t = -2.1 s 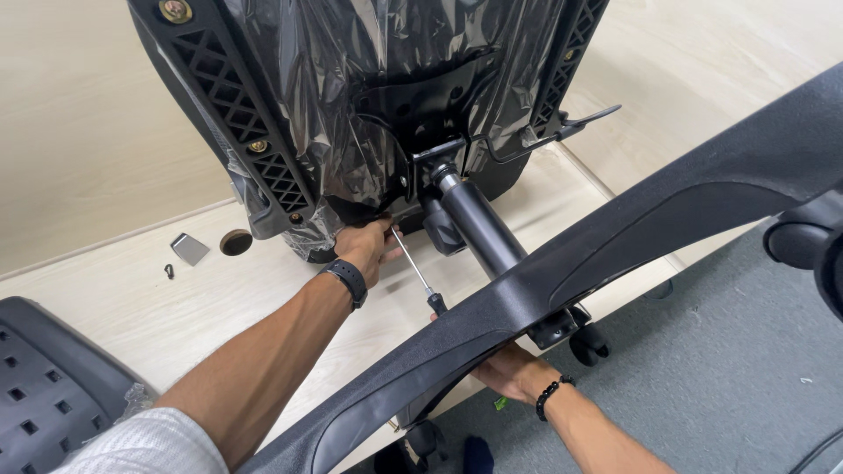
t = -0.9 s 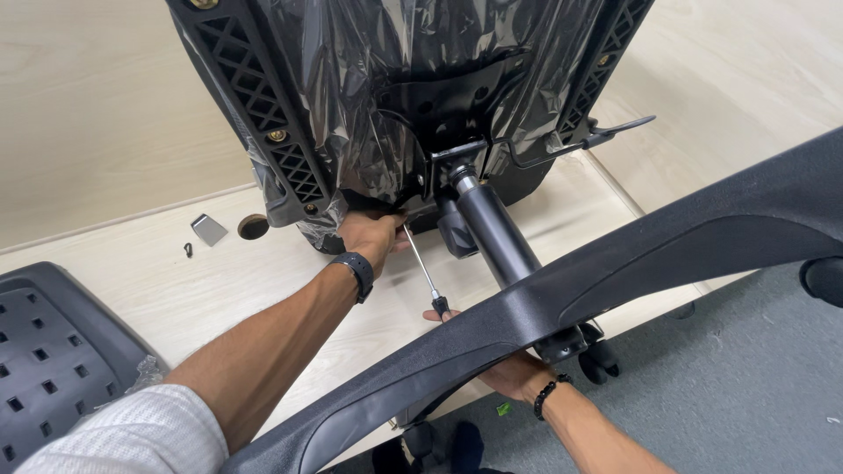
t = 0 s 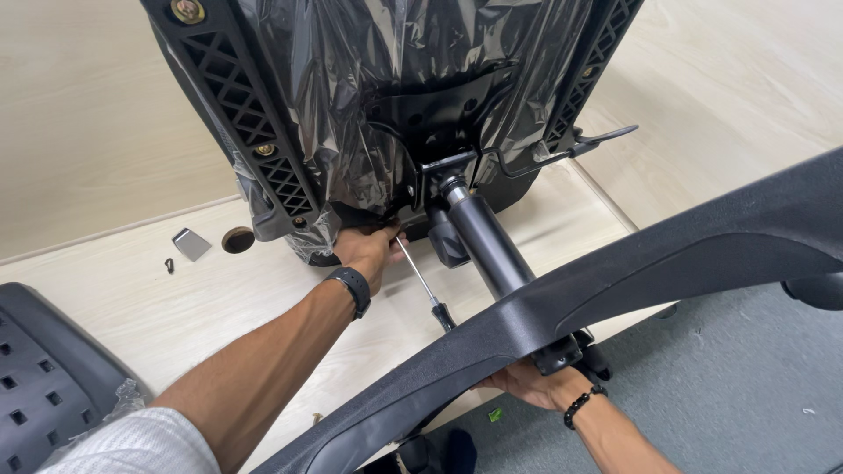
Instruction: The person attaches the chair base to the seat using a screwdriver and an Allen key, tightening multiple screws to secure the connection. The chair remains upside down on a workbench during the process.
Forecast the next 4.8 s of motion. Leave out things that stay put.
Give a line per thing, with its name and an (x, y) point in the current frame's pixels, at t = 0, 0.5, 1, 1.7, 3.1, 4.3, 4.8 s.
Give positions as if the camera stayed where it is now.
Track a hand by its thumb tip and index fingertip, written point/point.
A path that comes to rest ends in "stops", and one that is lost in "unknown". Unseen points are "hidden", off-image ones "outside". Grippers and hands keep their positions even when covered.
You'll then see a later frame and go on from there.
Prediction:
left hand: (394, 229)/(394, 236) (392, 229)/(390, 236) (402, 227)/(389, 233) (397, 230)/(398, 242) (422, 251)/(425, 260) (403, 243)/(405, 248) (429, 268)/(430, 275)
right hand: (488, 359)/(472, 361) (471, 355)/(461, 361) (468, 353)/(461, 356) (473, 355)/(460, 340) (475, 337)/(462, 324) (483, 371)/(472, 371) (481, 361)/(477, 353)

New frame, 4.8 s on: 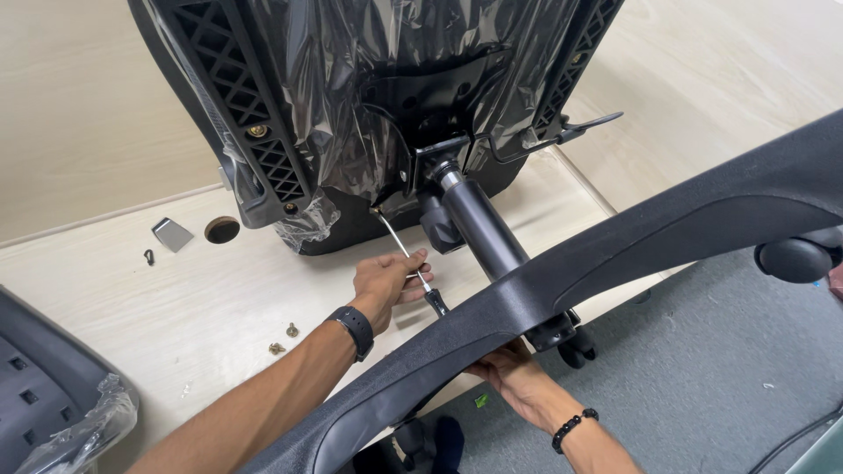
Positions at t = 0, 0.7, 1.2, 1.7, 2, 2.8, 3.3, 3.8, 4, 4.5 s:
left hand: (423, 256)/(423, 263) (420, 256)/(417, 264) (418, 256)/(419, 262) (417, 253)/(419, 262) (420, 250)/(424, 258) (404, 258)/(417, 257) (414, 264)/(426, 261) (413, 258)/(424, 258) stops
right hand: (475, 346)/(470, 340) (473, 342)/(462, 350) (481, 344)/(473, 342) (487, 337)/(476, 340) (497, 343)/(481, 347) (487, 345)/(477, 348) (476, 354)/(459, 357) (471, 353)/(462, 351) (469, 352)/(464, 350) (473, 359)/(467, 349)

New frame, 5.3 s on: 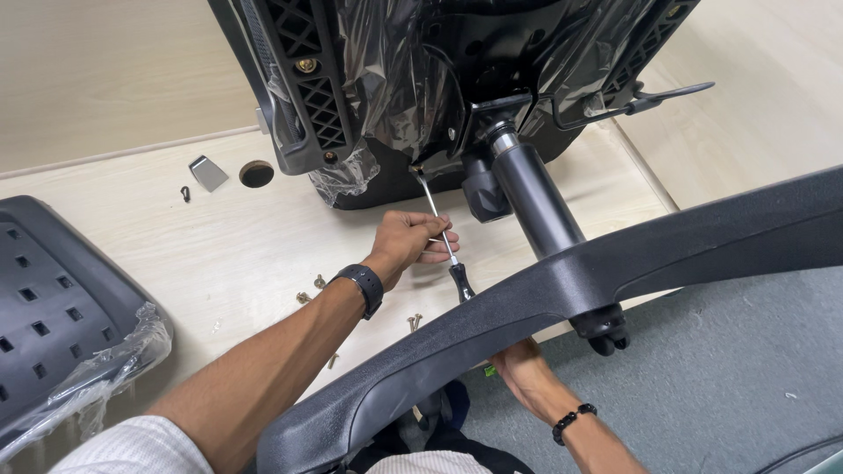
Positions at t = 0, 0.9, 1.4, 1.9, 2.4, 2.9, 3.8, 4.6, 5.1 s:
left hand: (442, 222)/(448, 226) (442, 220)/(448, 230) (440, 216)/(454, 225) (439, 218)/(454, 221) (439, 212)/(455, 217) (435, 209)/(452, 215) (441, 202)/(455, 211) (434, 198)/(451, 205) (434, 196)/(449, 207)
right hand: (492, 332)/(486, 336) (495, 336)/(491, 336) (487, 327)/(481, 326) (489, 323)/(486, 313) (503, 334)/(496, 334) (514, 327)/(490, 328) (505, 335)/(503, 323) (503, 335)/(499, 322) (507, 324)/(490, 333)

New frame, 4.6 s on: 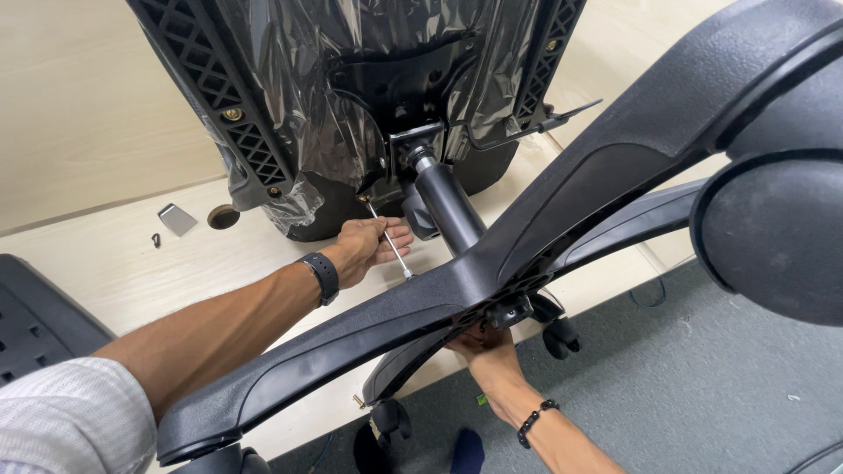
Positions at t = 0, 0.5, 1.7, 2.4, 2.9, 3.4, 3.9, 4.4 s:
left hand: (380, 218)/(399, 225) (380, 217)/(397, 226) (392, 216)/(395, 223) (385, 214)/(380, 218) (393, 233)/(394, 234) (395, 226)/(371, 213) (386, 211)/(375, 209) (383, 206)/(377, 209)
right hand: (452, 340)/(449, 328) (453, 327)/(436, 338) (461, 326)/(460, 345) (455, 332)/(448, 340) (458, 332)/(447, 356) (470, 319)/(463, 339) (461, 329)/(453, 341) (468, 329)/(453, 337)

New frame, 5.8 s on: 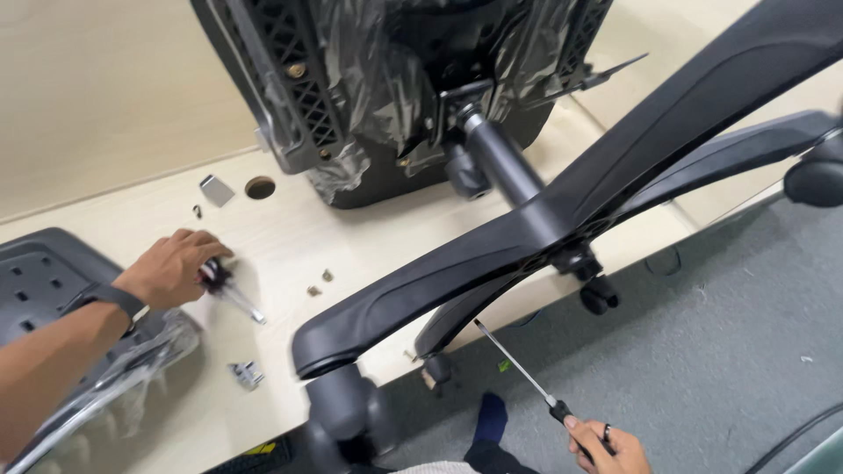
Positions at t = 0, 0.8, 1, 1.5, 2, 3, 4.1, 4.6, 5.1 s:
long thin screwdriver with black-green handle: (551, 400) (365, 318) (359, 303) (311, 259) (263, 252) (248, 247) stops
screwdriver with glossy black handle: (221, 280) (237, 251) (207, 233) (47, 208) (97, 275) (337, 450) (394, 256) (440, 239) (461, 221)
screwdriver with red-black handle: (216, 284) (226, 258) (198, 242) (85, 243) (114, 321) outside (483, 218) (492, 234) (492, 234)
left hand: (199, 285)/(235, 249) (229, 270)/(247, 244) (225, 255)/(222, 234) (136, 218)/(152, 215) (187, 275)/(234, 258) (378, 402)/(404, 411) (366, 271)/(385, 275) (437, 249)/(451, 258) (472, 233)/(468, 248)
right hand: (573, 423)/(578, 452) (325, 346)/(331, 370) (311, 339)/(326, 353) (265, 317)/(292, 286) (215, 282)/(235, 282) (402, 434)/(386, 467) (506, 288)/(510, 291) (531, 347)/(532, 355) (510, 281)/(510, 284)

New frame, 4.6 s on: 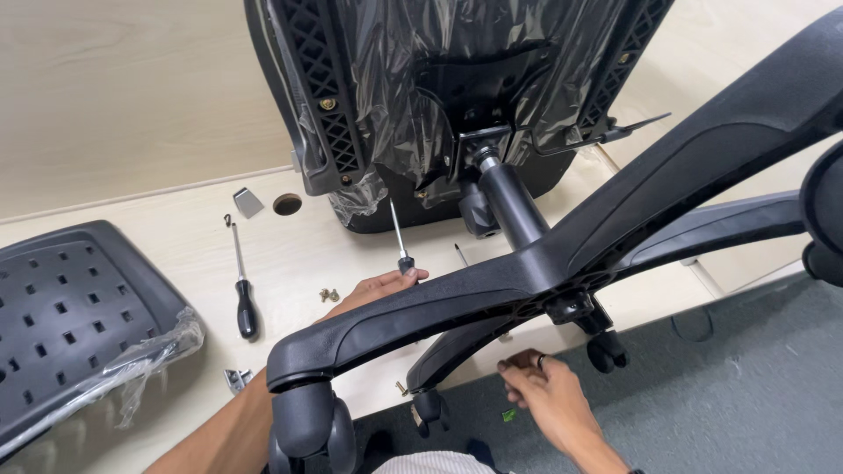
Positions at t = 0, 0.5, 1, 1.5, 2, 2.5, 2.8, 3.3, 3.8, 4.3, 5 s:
screwdriver with glossy black handle: (406, 262) (437, 248) (435, 247) (432, 245) (431, 242) (429, 245) (427, 239) (431, 240) (428, 244) (430, 243) (435, 247)
left hand: (409, 273)/(426, 282) (449, 259)/(446, 273) (434, 221)/(445, 238) (434, 220)/(441, 237) (434, 218)/(442, 235) (430, 218)/(439, 238) (425, 217)/(442, 236) (428, 214)/(445, 232) (424, 214)/(442, 232) (424, 211)/(442, 227) (447, 248)/(449, 268)
right hand: (505, 370)/(509, 379) (486, 305)/(486, 308) (475, 297)/(456, 294) (456, 311)/(445, 299) (442, 306)/(433, 282) (452, 322)/(446, 289) (437, 292)/(442, 290) (452, 287)/(438, 282) (438, 283)/(424, 291) (457, 270)/(430, 281) (447, 262)/(426, 277)

